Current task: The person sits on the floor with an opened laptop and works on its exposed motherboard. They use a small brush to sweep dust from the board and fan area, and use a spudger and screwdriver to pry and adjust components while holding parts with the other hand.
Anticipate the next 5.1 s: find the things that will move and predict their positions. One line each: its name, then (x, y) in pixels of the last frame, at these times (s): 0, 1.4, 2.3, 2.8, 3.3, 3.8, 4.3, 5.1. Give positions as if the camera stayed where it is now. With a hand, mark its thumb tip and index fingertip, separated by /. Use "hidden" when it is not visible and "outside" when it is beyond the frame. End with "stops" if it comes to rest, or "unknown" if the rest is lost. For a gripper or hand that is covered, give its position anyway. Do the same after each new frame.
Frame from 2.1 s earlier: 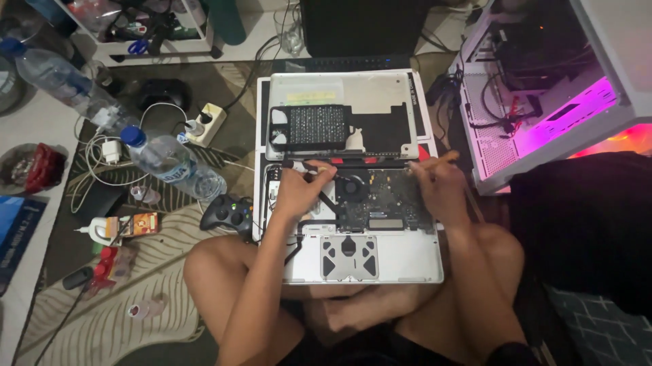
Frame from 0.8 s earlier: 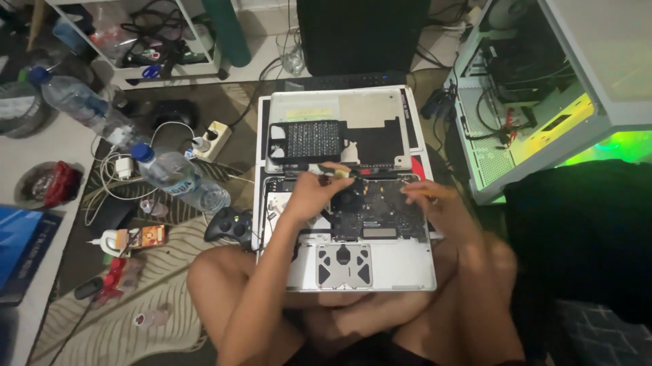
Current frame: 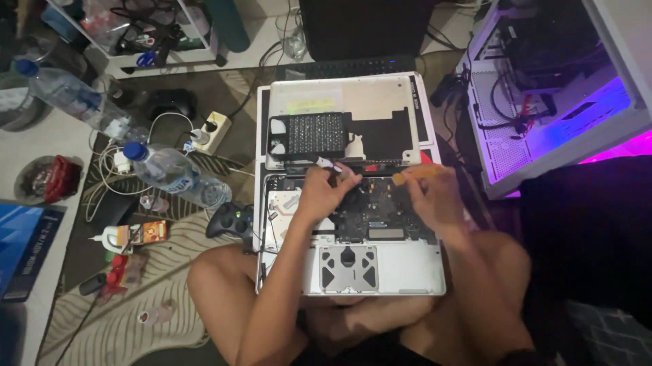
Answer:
small orange-handled brush: (418, 174) (398, 182) (402, 179) (398, 189) (395, 193) (393, 199) stops
right hand: (398, 179)/(396, 183) (394, 185)/(392, 183) (398, 179)/(393, 185) (394, 187)/(389, 192) (392, 190)/(389, 199) (390, 192)/(387, 202) (391, 193)/(388, 201) (385, 195)/(385, 207)

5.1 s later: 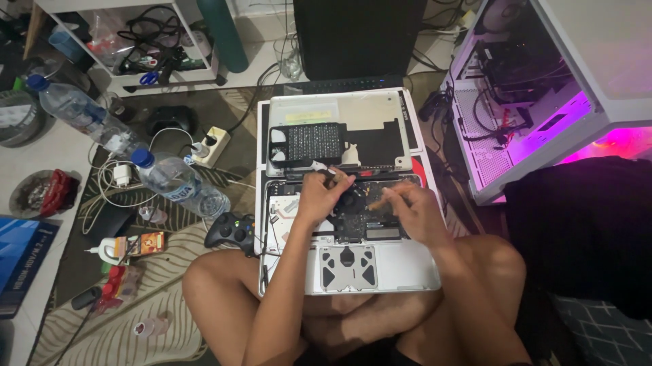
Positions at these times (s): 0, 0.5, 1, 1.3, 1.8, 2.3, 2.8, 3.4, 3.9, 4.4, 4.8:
small orange-handled brush: (388, 198) (386, 196) (386, 200) (387, 208) (386, 203) (388, 195) (387, 196) (388, 198) (388, 193) (394, 189) (401, 190)
right hand: (381, 193)/(381, 204) (381, 195)/(381, 202) (375, 200)/(377, 209) (378, 199)/(377, 210) (376, 200)/(377, 207) (380, 195)/(379, 204) (381, 193)/(382, 205) (381, 194)/(381, 203) (380, 193)/(381, 201) (384, 188)/(383, 200) (393, 183)/(390, 193)

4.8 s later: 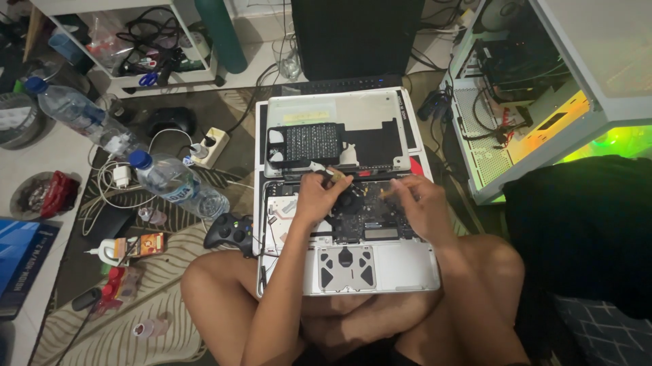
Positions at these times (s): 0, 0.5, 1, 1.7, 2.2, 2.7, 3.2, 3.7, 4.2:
small orange-handled brush: (399, 190) (405, 182) (402, 178) (389, 187) (400, 184) (412, 178) (422, 184) (444, 189) (440, 188)
right hand: (391, 183)/(389, 193) (395, 182)/(393, 187) (400, 178)/(396, 190) (389, 185)/(387, 196) (393, 182)/(394, 196) (408, 177)/(403, 189) (422, 172)/(422, 201) (433, 174)/(443, 199) (437, 174)/(434, 191)

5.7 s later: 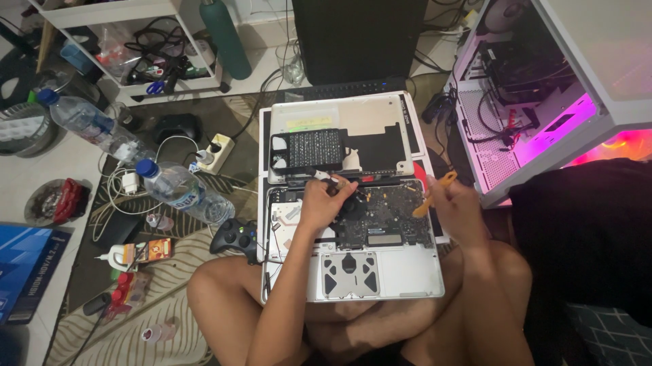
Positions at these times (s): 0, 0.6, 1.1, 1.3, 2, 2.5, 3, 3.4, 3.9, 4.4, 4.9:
small orange-handled brush: (433, 195) (430, 187) (426, 184) (428, 180) (419, 186) (405, 193) (390, 200) (377, 211) (369, 215) (380, 217) (387, 218)
right hand: (432, 182)/(428, 200) (431, 177)/(428, 194) (422, 178)/(416, 196) (424, 177)/(418, 185) (412, 182)/(407, 193) (401, 194)/(396, 203) (389, 199)/(390, 218) (374, 211)/(371, 220) (365, 218)/(361, 222) (377, 212)/(376, 225) (381, 207)/(383, 226)

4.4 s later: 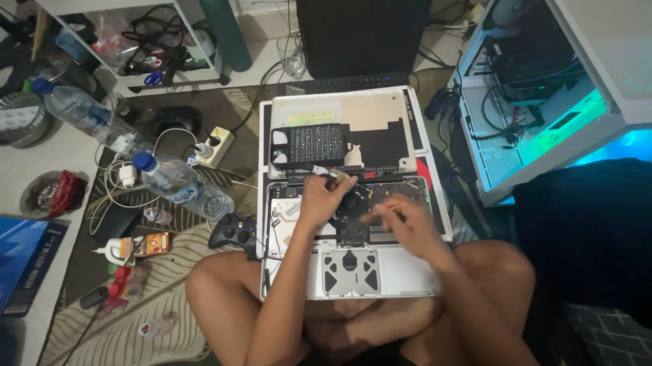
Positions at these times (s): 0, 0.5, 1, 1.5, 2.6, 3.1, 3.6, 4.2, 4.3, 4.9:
small orange-handled brush: (381, 212) (389, 214) (380, 206) (385, 208) (405, 180) (406, 182) (400, 187) (404, 188) stops
right hand: (378, 208)/(377, 220) (382, 203)/(384, 222) (380, 199)/(377, 216) (382, 198)/(382, 212) (400, 181)/(395, 190) (400, 182)/(397, 197) (397, 186)/(391, 198) (402, 183)/(401, 208) (402, 184)/(400, 198) (402, 185)/(398, 193)

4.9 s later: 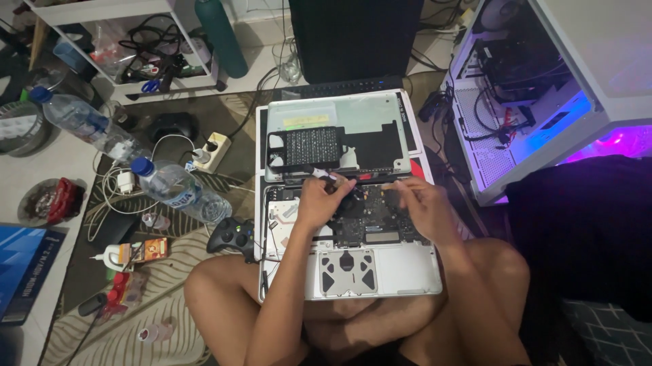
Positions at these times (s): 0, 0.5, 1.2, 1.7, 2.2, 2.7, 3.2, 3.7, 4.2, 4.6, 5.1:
small orange-handled brush: (403, 186) (412, 183) (433, 186) (437, 184) (435, 187) (438, 202) (438, 205) (442, 194) (430, 200) (434, 181) (425, 182)
right hand: (399, 187)/(395, 195) (407, 182)/(401, 191) (427, 179)/(426, 196) (432, 179)/(430, 196) (429, 180)/(431, 202) (428, 189)/(434, 208) (430, 193)/(436, 211) (434, 185)/(434, 200) (426, 187)/(427, 205) (427, 175)/(425, 194) (426, 183)/(418, 188)

